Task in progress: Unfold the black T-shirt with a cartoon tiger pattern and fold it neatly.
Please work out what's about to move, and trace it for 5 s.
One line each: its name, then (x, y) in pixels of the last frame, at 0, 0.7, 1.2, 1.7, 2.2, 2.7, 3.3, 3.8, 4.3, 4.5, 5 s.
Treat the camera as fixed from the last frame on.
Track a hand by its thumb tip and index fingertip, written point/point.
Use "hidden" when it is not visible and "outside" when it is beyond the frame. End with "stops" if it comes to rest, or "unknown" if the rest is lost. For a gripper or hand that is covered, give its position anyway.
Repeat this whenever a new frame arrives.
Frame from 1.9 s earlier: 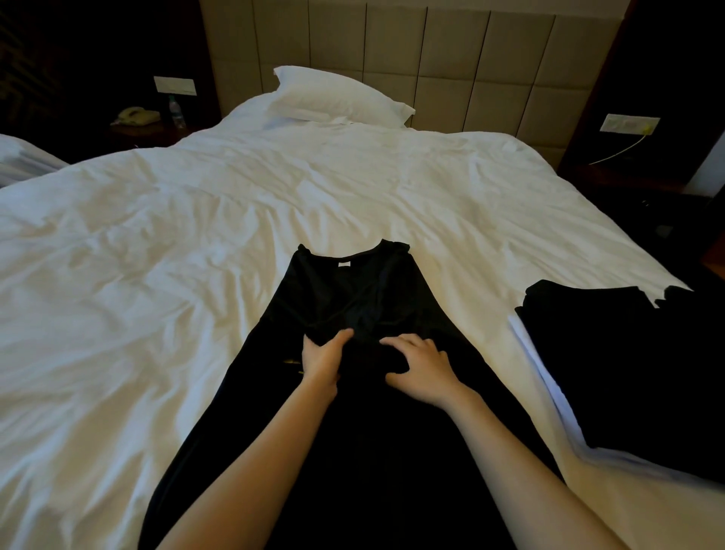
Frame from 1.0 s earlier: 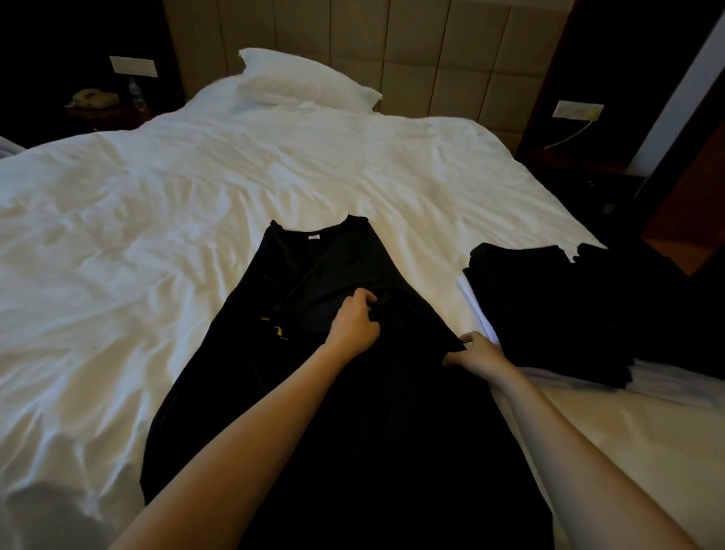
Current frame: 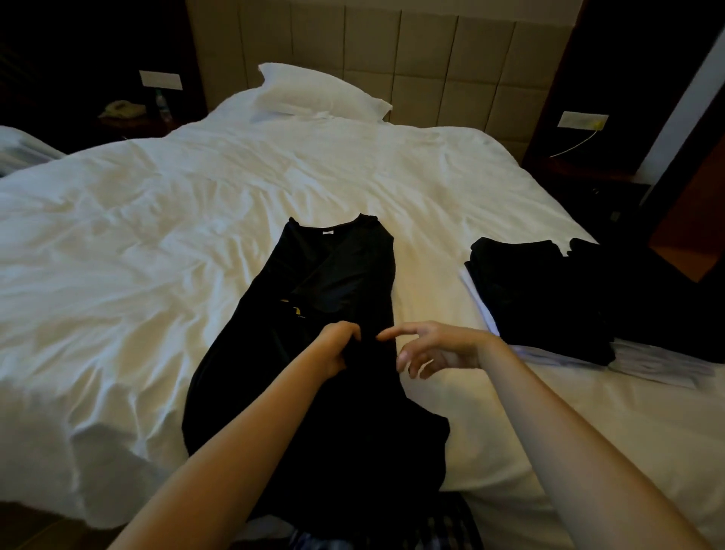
black T-shirt: (323, 380) (274, 379) (264, 390) (273, 371) (303, 336) (309, 315) (297, 314) (310, 293) (297, 332) (299, 331) (304, 323)
left hand: (358, 343)/(361, 337) (220, 367)/(225, 360) (195, 412)/(205, 405) (240, 318)/(242, 296) (317, 248)/(307, 250) (315, 213)/(315, 220) (293, 236)/(279, 246) (305, 211)/(310, 199) (266, 267)/(288, 272) (294, 261)/(277, 254) (309, 271)/(311, 261)
right hand: (398, 357)/(377, 338) (284, 351)/(277, 344) (257, 385)/(248, 386) (304, 311)/(298, 319) (346, 260)/(339, 261) (340, 240)/(340, 229) (312, 244)/(326, 249) (342, 215)/(340, 204) (346, 271)/(325, 277) (323, 255)/(341, 254) (329, 271)/(337, 260)

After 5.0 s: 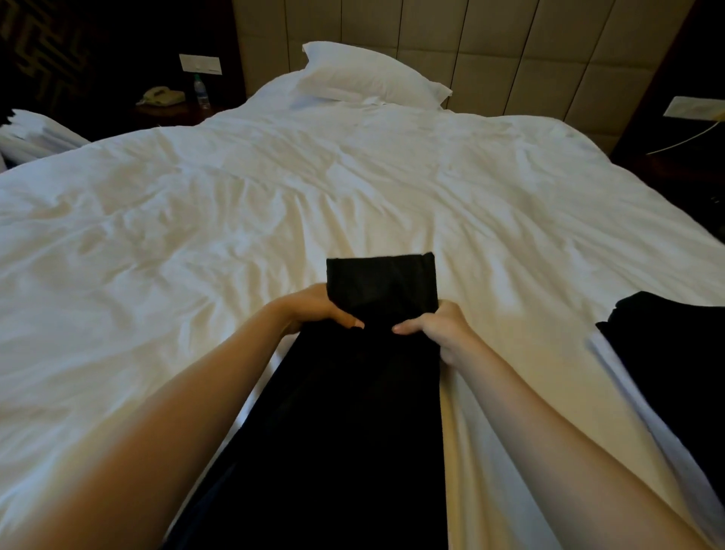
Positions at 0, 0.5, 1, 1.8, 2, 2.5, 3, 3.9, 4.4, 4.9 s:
black T-shirt: (351, 414) (342, 420) (340, 435) (341, 453) (339, 453) (341, 446) (340, 462) (343, 419) (354, 399) (351, 394)
left hand: (362, 331)/(364, 310) (347, 284)/(361, 269) (316, 311)/(346, 304) (338, 334)/(294, 296) (346, 346)/(314, 339) (322, 352)/(303, 295) (236, 495)/(243, 450) (222, 476)/(239, 448) (267, 422)/(237, 392) (352, 430)/(344, 378)
right hand: (392, 331)/(403, 312) (416, 307)/(402, 304) (441, 308)/(423, 304) (394, 352)/(434, 343) (383, 375)/(402, 360) (406, 374)/(431, 331) outside/(352, 494) (410, 461)/(413, 478) (409, 438)/(438, 451) (389, 350)/(407, 347)

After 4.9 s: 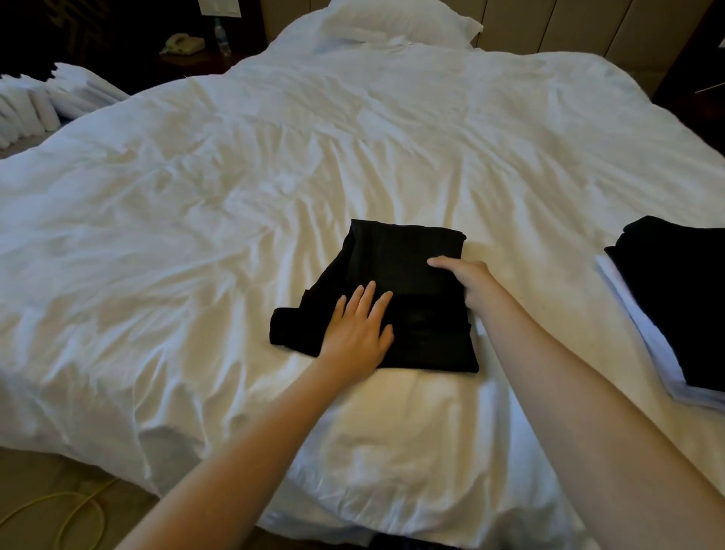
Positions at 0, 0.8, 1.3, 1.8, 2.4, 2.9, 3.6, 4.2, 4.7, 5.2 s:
black T-shirt: (391, 297) (383, 344) (385, 346) (377, 320) (372, 317) (374, 319) (374, 331) (428, 372) (595, 379) outside
left hand: (395, 317)/(386, 284) (335, 302)/(333, 310) (369, 297)/(345, 306) (320, 285)/(308, 271) (373, 293)/(363, 261) (355, 291)/(315, 269) (319, 338)/(309, 329) (414, 357)/(391, 342) (581, 352)/(545, 322) outside
right hand: (422, 263)/(436, 265) (473, 354)/(431, 355) (439, 332)/(451, 344) (442, 306)/(455, 290) (386, 294)/(388, 265) (409, 287)/(429, 268) (418, 324)/(417, 324) (471, 396)/(460, 395) (670, 393)/(644, 410) outside

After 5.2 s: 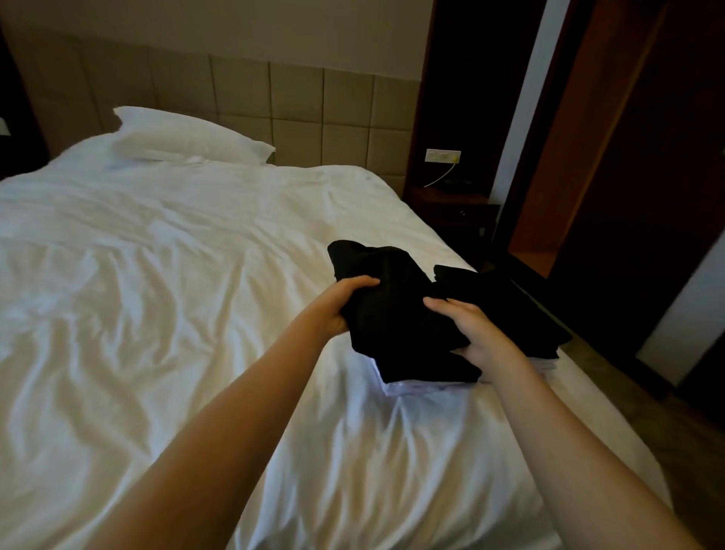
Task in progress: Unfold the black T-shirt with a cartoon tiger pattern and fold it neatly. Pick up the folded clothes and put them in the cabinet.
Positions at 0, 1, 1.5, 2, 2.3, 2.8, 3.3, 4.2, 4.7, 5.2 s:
black T-shirt: (393, 304) (405, 320) (406, 335) (393, 322) (400, 330) (395, 311) (406, 289) (389, 331) stops
stack of folded black and white clothes: (507, 312) (507, 312) (507, 312) (507, 312) (507, 312) (507, 312) (507, 312) (491, 314) (479, 339) (504, 355)
left hand: (382, 284)/(379, 288) (405, 325)/(391, 291) (398, 372)/(384, 321) (337, 340)/(330, 304) (328, 315)/(322, 291) (357, 273)/(349, 256) (421, 245)/(410, 235) (491, 281)/(447, 285) (479, 304)/(429, 302) (501, 300)/(453, 316)
right hand: (420, 300)/(417, 302) (431, 340)/(458, 332) (446, 387)/(466, 352) (396, 329)/(397, 303) (374, 289)/(376, 275) (383, 269)/(390, 257) (460, 257)/(465, 251) (536, 295)/(543, 301) (495, 294)/(489, 327) (524, 326)/(525, 344)

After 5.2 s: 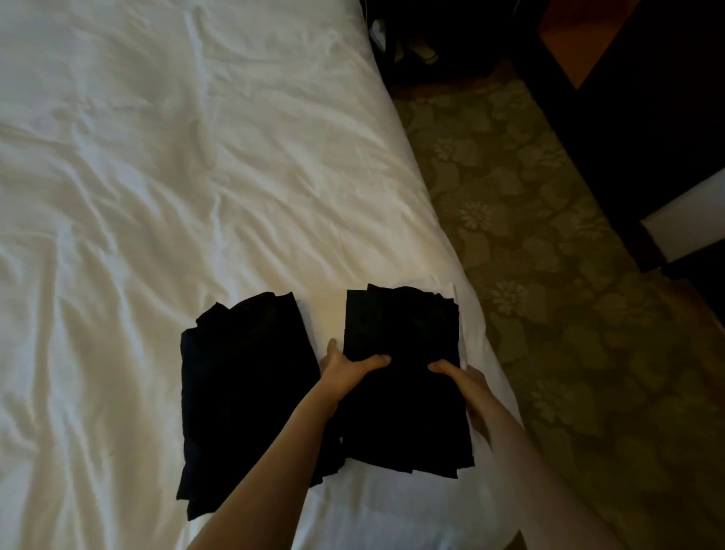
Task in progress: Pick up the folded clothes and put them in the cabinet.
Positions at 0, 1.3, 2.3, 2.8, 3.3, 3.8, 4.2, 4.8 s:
stack of folded black and white clothes: (406, 380) (559, 319) (688, 192) (672, 72) (659, 5) outside outside outside
left hand: (392, 353)/(343, 339) (581, 299)/(553, 315) outside/(703, 168) outside/(686, 37) outside outside outside outside
right hand: (427, 365)/(434, 365) (632, 310)/(610, 313) outside outside/(719, 53) outside outside outside outside

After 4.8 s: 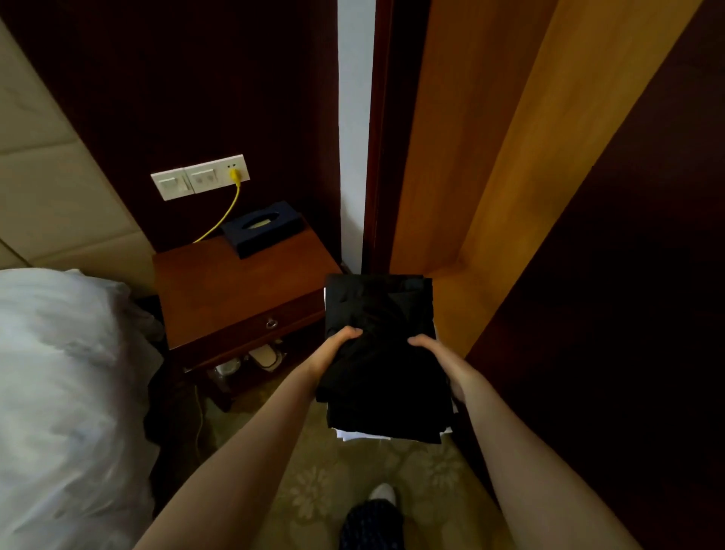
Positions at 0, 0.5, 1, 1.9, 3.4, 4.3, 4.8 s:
stack of folded black and white clothes: (383, 356) (405, 281) (408, 245) (451, 240) (461, 277) (458, 265) (455, 253)
left hand: (368, 334)/(372, 344) (392, 264)/(395, 274) (399, 230)/(401, 241) (446, 226)/(445, 242) (458, 274)/(455, 287) (445, 270)/(445, 256) (432, 260)/(430, 243)
right hand: (402, 338)/(407, 344) (420, 270)/(420, 286) (425, 245)/(419, 256) (465, 241)/(462, 240) (470, 277)/(485, 289) (456, 275)/(469, 267) (436, 268)/(447, 261)

